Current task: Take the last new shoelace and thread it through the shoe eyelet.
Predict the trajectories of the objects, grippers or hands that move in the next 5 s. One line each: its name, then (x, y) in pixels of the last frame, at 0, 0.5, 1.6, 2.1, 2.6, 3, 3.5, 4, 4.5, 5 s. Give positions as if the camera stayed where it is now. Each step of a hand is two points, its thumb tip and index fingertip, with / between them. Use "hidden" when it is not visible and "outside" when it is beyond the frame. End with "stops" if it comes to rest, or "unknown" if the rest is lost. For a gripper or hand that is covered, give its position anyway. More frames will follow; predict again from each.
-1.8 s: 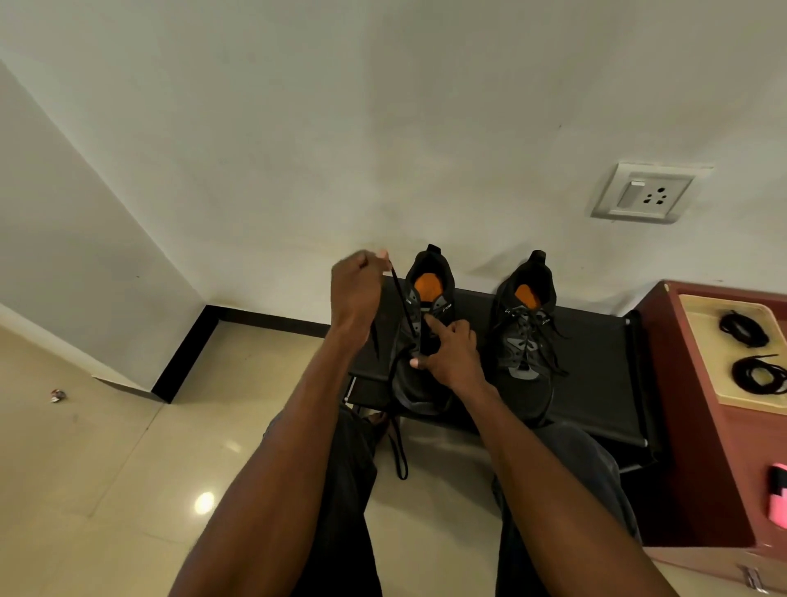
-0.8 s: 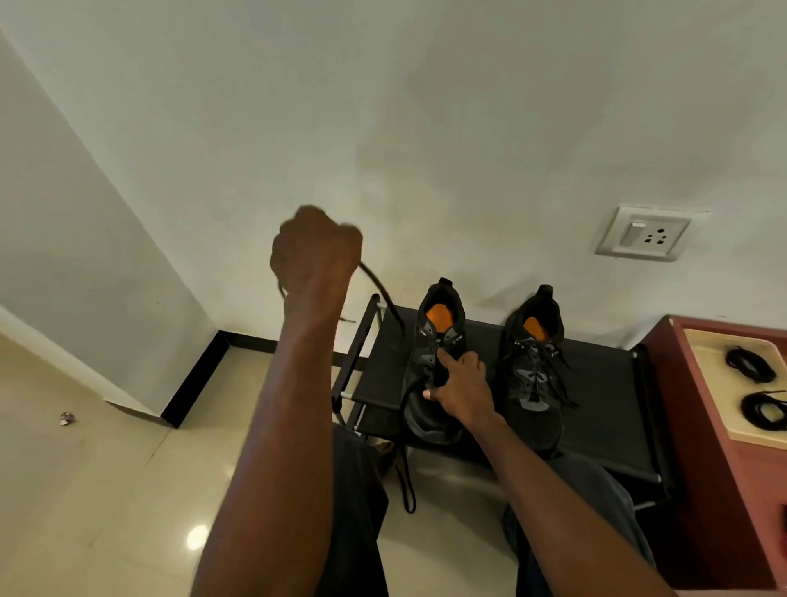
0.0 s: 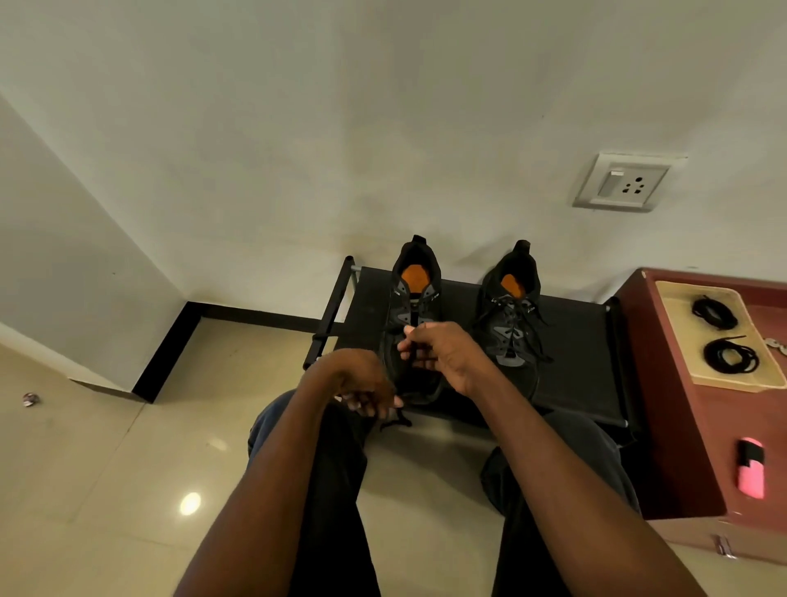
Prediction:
black shoelace: (401, 359) (413, 323) (418, 339) (417, 341) (416, 336) (420, 336) (429, 336) stops
left hand: (392, 399)/(389, 404) (381, 311)/(383, 325) (423, 328)/(427, 322) (392, 319)/(385, 299) (413, 318)/(420, 321) (408, 315)/(413, 315) (417, 325)/(420, 326) (419, 329)/(424, 334) (417, 327)/(418, 333) (416, 327)/(400, 312)
right hand: (405, 330)/(402, 342) (452, 292)/(450, 307) (426, 324)/(426, 323) (443, 329)/(437, 332) (425, 320)/(426, 313) (443, 332)/(423, 306) (452, 329)/(428, 306) (444, 340)/(444, 298) (441, 346)/(443, 311) (441, 345)/(446, 312)

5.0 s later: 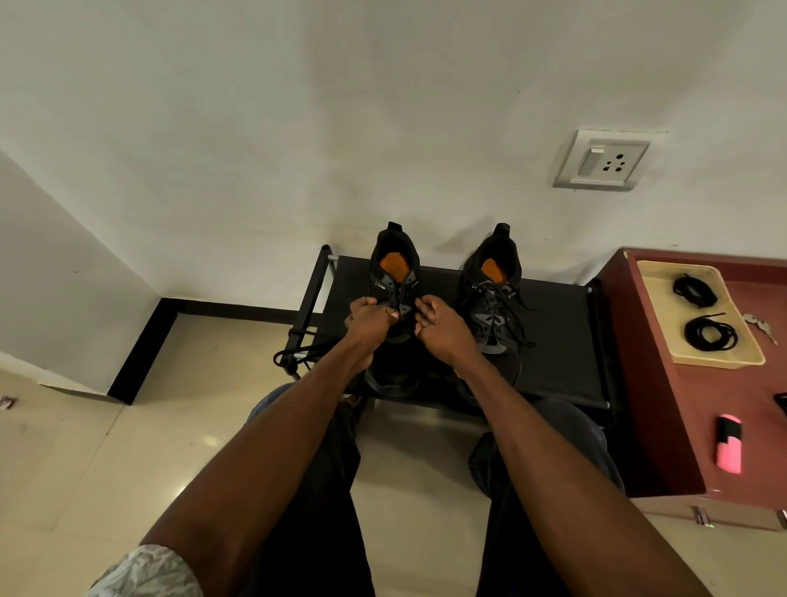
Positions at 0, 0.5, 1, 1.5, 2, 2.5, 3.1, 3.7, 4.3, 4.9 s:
black shoelace: (406, 324) (411, 324) (410, 321) (430, 280) (413, 320) (438, 280) (443, 323) (395, 323) stops
left hand: (394, 317)/(377, 302) (407, 335)/(408, 313) (406, 344)/(397, 295) (408, 345)/(398, 297) (405, 344)/(395, 297) (407, 347)/(396, 297) (408, 344)/(391, 287) (368, 321)/(367, 332) (356, 321)/(356, 327) (350, 353)/(371, 344)
right hand: (421, 335)/(426, 301) (423, 330)/(422, 300) (418, 309)/(419, 322) (501, 159)/(498, 157) (424, 319)/(421, 323) (538, 126)/(517, 146) (541, 242)/(569, 210) (419, 315)/(421, 333) (435, 314)/(437, 327) (406, 292)/(403, 290)

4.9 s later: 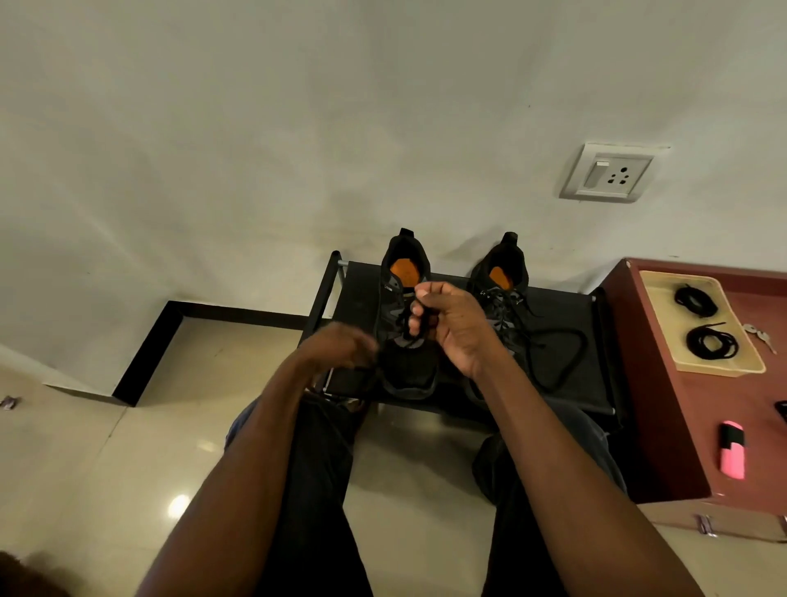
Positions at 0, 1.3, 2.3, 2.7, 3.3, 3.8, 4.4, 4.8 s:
black shoelace: (408, 330) (407, 311) (417, 323) (418, 322) (419, 323) (419, 311) (431, 299) (428, 303)
left hand: (362, 354)/(383, 346) (304, 297)/(306, 303) (401, 310)/(401, 309) (408, 315)/(408, 316) (410, 322)/(412, 315) (414, 337)/(406, 288) stops
right hand: (420, 295)/(417, 293) (458, 308)/(447, 306) (436, 317)/(437, 312) (426, 323)/(431, 314) (430, 324)/(429, 319) (437, 291)/(431, 301) (433, 295)/(432, 284) (451, 283)/(440, 293)

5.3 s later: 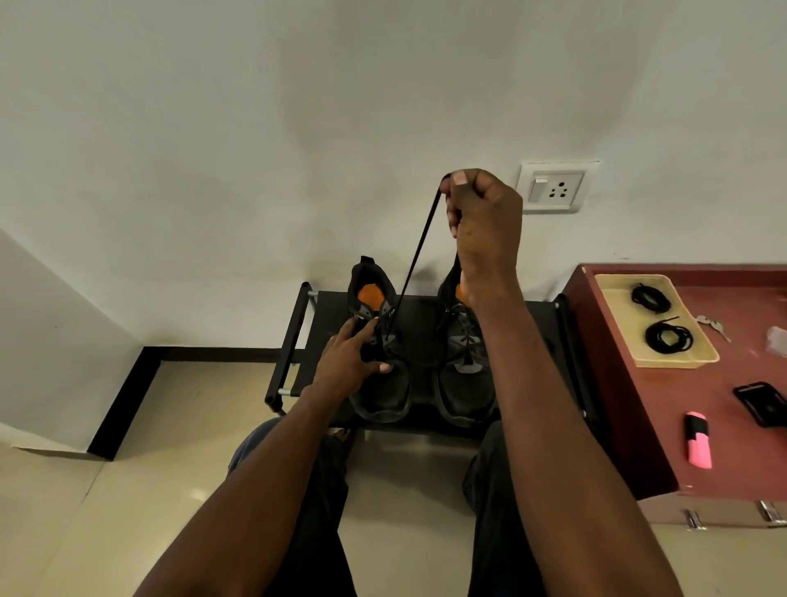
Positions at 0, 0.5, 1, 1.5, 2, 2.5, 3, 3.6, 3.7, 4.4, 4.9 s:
black shoelace: (400, 302) (410, 358) (372, 348) (373, 350) (379, 345) (379, 340) (379, 344) (374, 347) (372, 345) (369, 343) (366, 343)
left hand: (388, 368)/(374, 317) (386, 365)/(370, 316) (339, 337)/(351, 339) (371, 358)/(384, 347) (343, 333)/(348, 349) (341, 338)/(345, 347) (358, 344)/(364, 345) (362, 345)/(369, 343) (363, 343)/(368, 340) (354, 344)/(362, 340) (350, 345)/(356, 341)
right hand: (456, 183)/(435, 193) (464, 285)/(461, 276) (367, 342)/(349, 331) (367, 343)/(365, 336) (442, 316)/(443, 294) (466, 325)/(467, 314) (402, 341)/(394, 344) (376, 345)/(373, 338) (375, 344)/(371, 339) (384, 343)/(379, 349) (381, 339)/(382, 343)

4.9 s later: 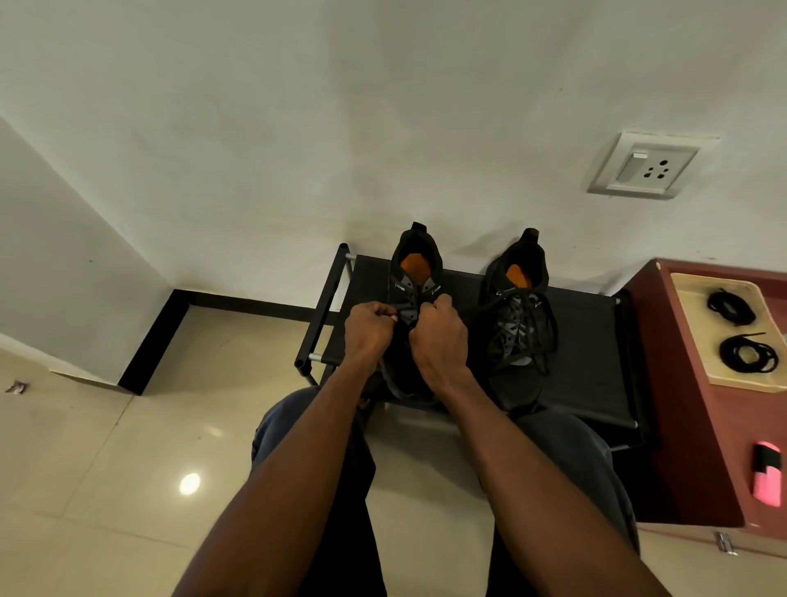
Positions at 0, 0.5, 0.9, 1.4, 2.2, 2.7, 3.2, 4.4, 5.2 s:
black shoelace: (406, 316) (412, 322) (410, 320) (413, 317) (393, 273) (406, 314) (399, 277) (414, 315) (417, 309)
left hand: (389, 317)/(396, 313) (397, 322)/(402, 317) (394, 320)/(398, 315) (405, 315)/(407, 315) (341, 194)/(341, 185) (398, 314)/(397, 322) (364, 178)/(359, 166) (379, 303)/(374, 285) (367, 299)/(378, 295)
right hand: (423, 315)/(424, 319) (426, 323)/(419, 324) (417, 319)/(422, 320) (413, 327)/(413, 313) (411, 333)/(424, 294) (413, 334)/(425, 294) (412, 336)/(428, 296) (442, 324)/(450, 324) (509, 285)/(506, 302)

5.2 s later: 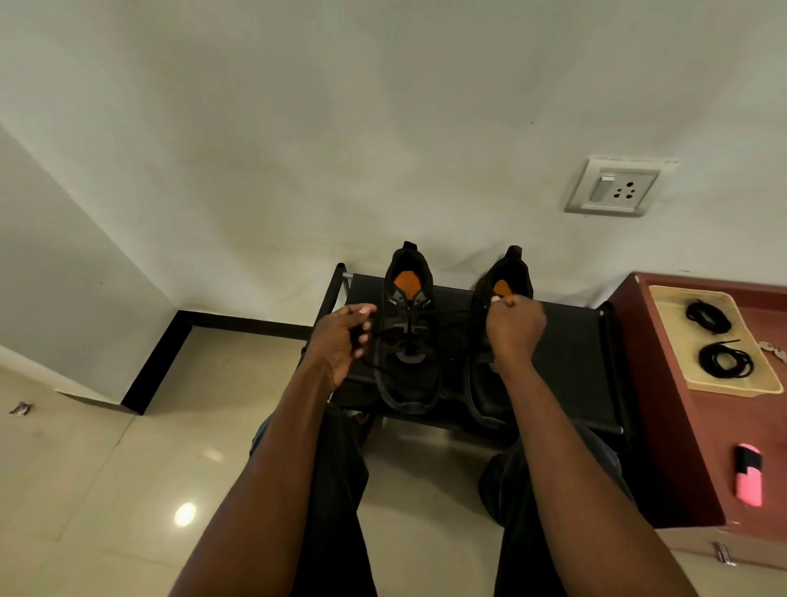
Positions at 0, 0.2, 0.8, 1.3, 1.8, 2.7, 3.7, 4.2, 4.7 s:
black shoelace: (411, 324) (409, 326) (410, 326) (417, 327) (408, 327) (402, 329) (401, 318) (400, 300) (403, 326)
left hand: (364, 315)/(374, 311) (367, 315)/(373, 307) (384, 322)/(388, 314) (386, 322)/(393, 317) (401, 317)/(404, 322) (391, 324)/(394, 317) (388, 293)/(394, 299) (357, 238)/(354, 232) (393, 323)/(391, 327)
right hand: (497, 299)/(495, 315) (458, 306)/(468, 287) (438, 318)/(439, 299) (445, 328)/(444, 325) (408, 326)/(405, 325) (410, 326)/(404, 322) (400, 340)/(422, 317) stops

